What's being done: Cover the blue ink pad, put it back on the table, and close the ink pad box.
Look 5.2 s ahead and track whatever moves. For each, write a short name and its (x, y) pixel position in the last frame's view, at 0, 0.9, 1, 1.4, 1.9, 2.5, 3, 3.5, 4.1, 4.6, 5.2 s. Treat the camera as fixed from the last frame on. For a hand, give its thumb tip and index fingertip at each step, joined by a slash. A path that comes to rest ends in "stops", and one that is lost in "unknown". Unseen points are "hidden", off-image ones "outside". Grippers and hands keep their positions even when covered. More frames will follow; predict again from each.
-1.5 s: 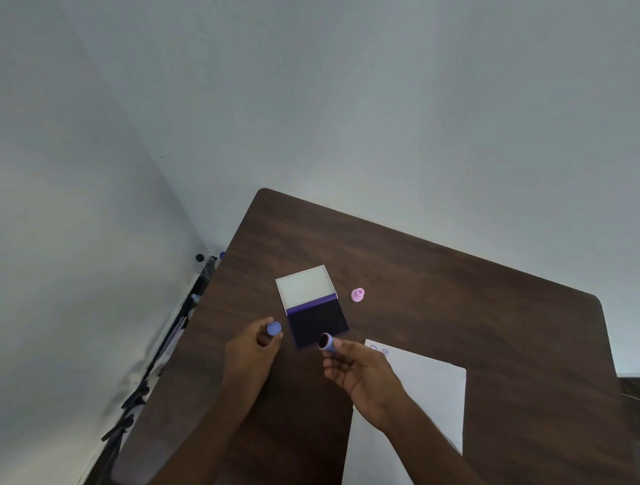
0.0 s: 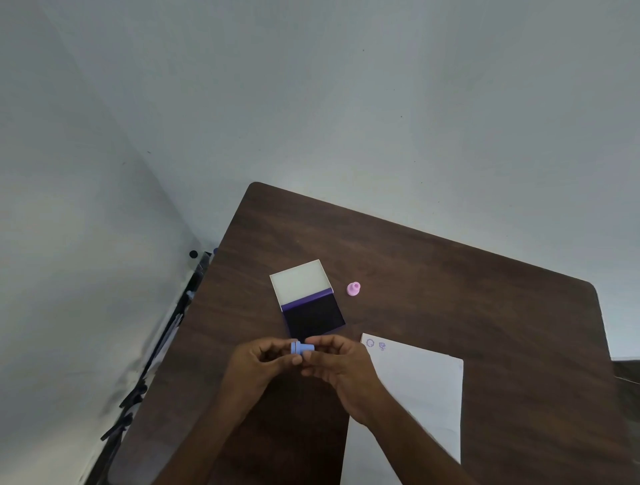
small blue stamp: (306, 349) (304, 352) (304, 351) (306, 349) (324, 333) (365, 300) (365, 299) (365, 299) hidden hidden hidden
round blue stamp cap: (294, 348) (293, 350) (293, 348) (296, 349) (316, 333) hidden hidden hidden hidden hidden hidden
purple ink pad box with white lid: (307, 300) (307, 300) (307, 300) (307, 300) (307, 300) (307, 300) (307, 300) (307, 300) (307, 303) (312, 317) (312, 319)
left hand: (298, 360)/(296, 346) (295, 355)/(292, 358) (296, 354)/(294, 356) (300, 361)/(296, 350) (304, 354)/(299, 328) (316, 357)/(312, 335) (305, 338)/(303, 322) (266, 298)/(259, 291) (262, 297)/(267, 287) (268, 330)/(277, 320) (271, 330)/(274, 319)
right hand: (304, 353)/(306, 342) (300, 358)/(305, 347) (300, 358)/(305, 347) (304, 353)/(307, 346) (325, 339)/(328, 330) (363, 299)/(368, 302) (368, 299)/(371, 290) (318, 292)/(323, 267) (330, 279)/(334, 260) (348, 299)/(346, 305) (353, 297)/(349, 299)

